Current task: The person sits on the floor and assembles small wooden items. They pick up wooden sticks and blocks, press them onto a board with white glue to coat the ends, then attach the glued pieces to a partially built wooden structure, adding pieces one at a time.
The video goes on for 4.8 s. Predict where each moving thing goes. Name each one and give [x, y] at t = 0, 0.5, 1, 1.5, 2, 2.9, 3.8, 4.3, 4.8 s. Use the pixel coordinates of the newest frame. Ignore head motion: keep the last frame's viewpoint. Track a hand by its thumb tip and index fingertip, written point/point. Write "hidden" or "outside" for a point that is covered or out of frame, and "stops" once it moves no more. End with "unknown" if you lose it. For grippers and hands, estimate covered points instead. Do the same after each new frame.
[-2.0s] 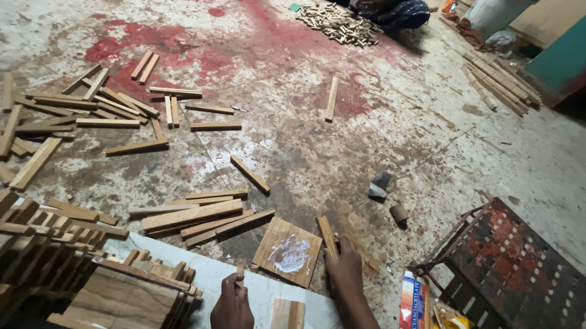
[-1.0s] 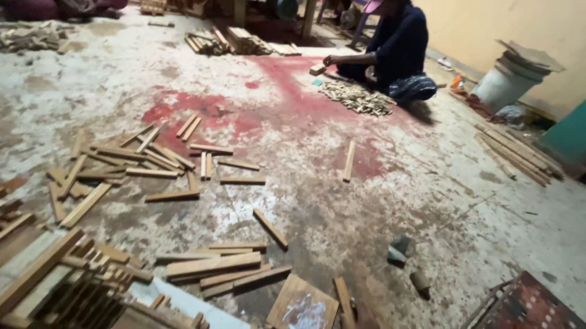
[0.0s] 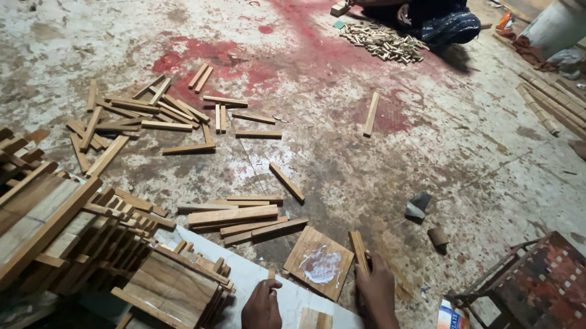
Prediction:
left hand: [275, 284]/[281, 276] [278, 283]/[278, 273] [276, 282]/[282, 272] [278, 281]/[280, 277] [278, 283]/[278, 283] [274, 275]/[275, 289] unknown
right hand: [355, 260]/[367, 246] [355, 263]/[376, 242] [353, 263]/[379, 238] [354, 262]/[378, 238] [353, 261]/[376, 239] [351, 261]/[374, 237] [346, 249]/[371, 221] [350, 261]/[373, 233] [350, 261]/[373, 235]

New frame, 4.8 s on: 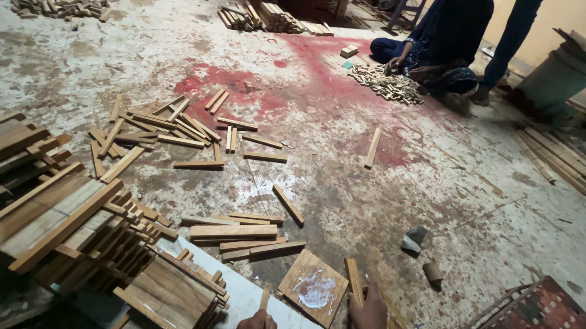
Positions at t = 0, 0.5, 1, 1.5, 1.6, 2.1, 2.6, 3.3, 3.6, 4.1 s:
thin wooden stick: [357, 279] [354, 278] [355, 280] [348, 279] stops
thin wooden stick: [353, 280] [350, 279] [350, 281] [343, 280] stops
left hand: [273, 294]/[274, 311] [278, 301]/[274, 308] [276, 318]/[271, 320] [279, 314]/[276, 308] [279, 313]/[274, 309] [292, 327]/[280, 327] [285, 327]/[278, 326] [286, 320]/[278, 322] [289, 320]/[280, 323] [283, 312]/[275, 317]
right hand: [345, 288]/[368, 263] [345, 288]/[366, 266] [346, 286]/[366, 266] [350, 288]/[366, 273] [343, 287]/[356, 270] outside/[295, 306] [295, 328]/[295, 314] [296, 319]/[304, 318] [303, 322]/[303, 319] [323, 307]/[320, 308]

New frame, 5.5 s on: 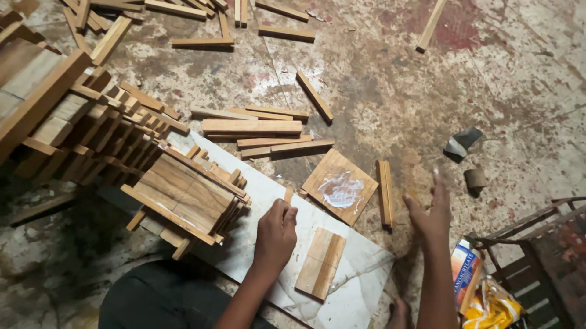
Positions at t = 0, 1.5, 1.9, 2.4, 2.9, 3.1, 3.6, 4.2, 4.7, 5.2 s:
square wooden board with white glue: [340, 186] [340, 186] [340, 186] [340, 186] [340, 186] [340, 186] [340, 186] [344, 183] [343, 179] [334, 171]
thin wooden stick: [388, 194] [402, 224] [338, 266] [327, 272] [345, 248] [354, 252] [347, 265] stops
thin wooden stick: [383, 194] [396, 229] [329, 280] [318, 298] [305, 260] [294, 256] [297, 248] [293, 259] stops
left hand: [294, 207]/[290, 216] [294, 230]/[279, 222] [335, 263]/[331, 249] [326, 277]/[327, 265] [308, 248]/[308, 246] [294, 250]/[289, 231] [298, 246]/[289, 248] [316, 183]/[313, 170] [312, 166]/[324, 175] [303, 169]/[303, 178]
right hand: [409, 196]/[441, 169] [386, 218]/[419, 199] [335, 272]/[371, 244] [333, 291]/[352, 254] [357, 268]/[377, 245] [366, 273]/[381, 253] [359, 249]/[374, 230] [370, 204]/[395, 182] [379, 202]/[402, 179] [343, 215]/[368, 179]

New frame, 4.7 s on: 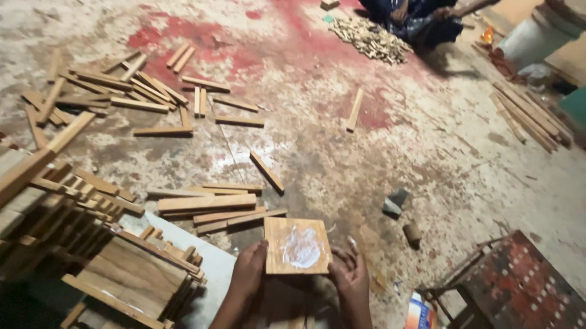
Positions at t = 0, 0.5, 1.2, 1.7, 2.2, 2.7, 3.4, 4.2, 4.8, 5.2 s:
square wooden board with white glue: [298, 245] [287, 238] [284, 241] [286, 236] [278, 244] stops
thin wooden stick: outside outside outside outside outside [314, 328] outside outside outside outside
left hand: [266, 235]/[279, 243] [258, 239]/[258, 248] [260, 245]/[260, 253] [258, 239]/[259, 247] [259, 246]/[250, 253] [273, 284]/[265, 282] outside outside outside outside
right hand: [332, 264]/[350, 240] [299, 281]/[318, 242] [281, 298]/[295, 258] [359, 286]/[313, 281] [320, 322]/[344, 287] outside/[345, 287] outside outside outside outside

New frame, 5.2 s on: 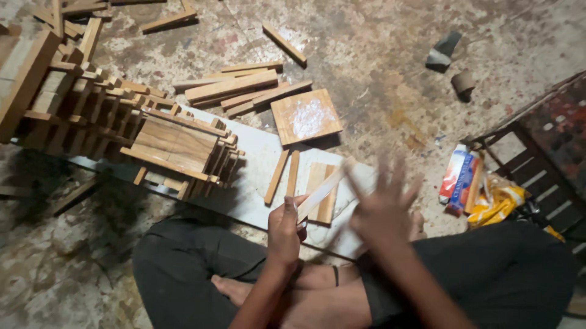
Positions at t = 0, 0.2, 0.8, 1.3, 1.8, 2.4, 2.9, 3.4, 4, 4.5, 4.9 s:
thin wooden stick: [323, 190] [319, 189] [320, 193] [339, 196] [344, 190] [335, 182] [326, 178] [331, 178] [328, 176] [349, 193] [354, 188]
left hand: [284, 196]/[310, 197] [283, 197]/[308, 197] [287, 195]/[312, 199] [286, 188]/[322, 209] [314, 209]/[307, 191] [317, 213]/[308, 196] [313, 211]/[303, 194] [315, 212]/[308, 195] [314, 210]/[307, 197] [319, 213]/[317, 197] [323, 210]/[319, 196]
right hand: [344, 215]/[332, 178] [347, 212]/[333, 176] [346, 214]/[337, 175] [375, 187]/[396, 137] [384, 185]/[409, 133] [335, 216]/[325, 183] [351, 206]/[350, 163] [354, 215]/[333, 175] [343, 234]/[315, 194] [377, 202]/[386, 153] [387, 194]/[402, 140]

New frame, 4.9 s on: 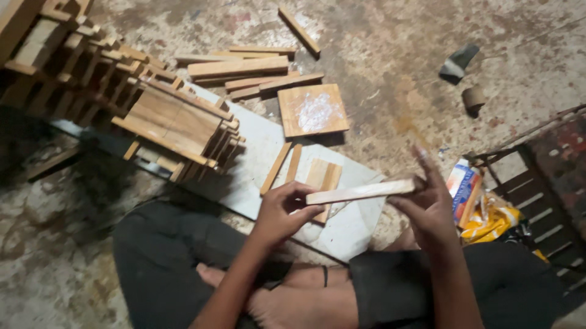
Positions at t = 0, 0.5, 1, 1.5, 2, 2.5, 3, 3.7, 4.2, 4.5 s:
thin wooden stick: [361, 192] [346, 210] [339, 203] [337, 196] [335, 194] [336, 194] [336, 193] [336, 196] [331, 199] [331, 199]
thin wooden stick: [293, 167] [292, 175] [292, 170] [291, 170] [293, 168] [300, 171] stops
left hand: [322, 209]/[319, 195] [295, 195]/[287, 178] [296, 195]/[288, 172] [294, 192]/[288, 174] [295, 191]/[294, 176] [299, 193]/[296, 173] [299, 193]/[297, 174] [298, 194]/[300, 175] [302, 192]/[295, 176] [299, 190]/[291, 183]
right hand: [390, 202]/[412, 148] [362, 190]/[378, 162] [345, 195]/[367, 167] [345, 191]/[366, 166] [343, 191]/[362, 167] [342, 190]/[361, 166] [342, 191]/[360, 165] [341, 190]/[359, 164] [343, 188]/[367, 160] [316, 198]/[336, 156]

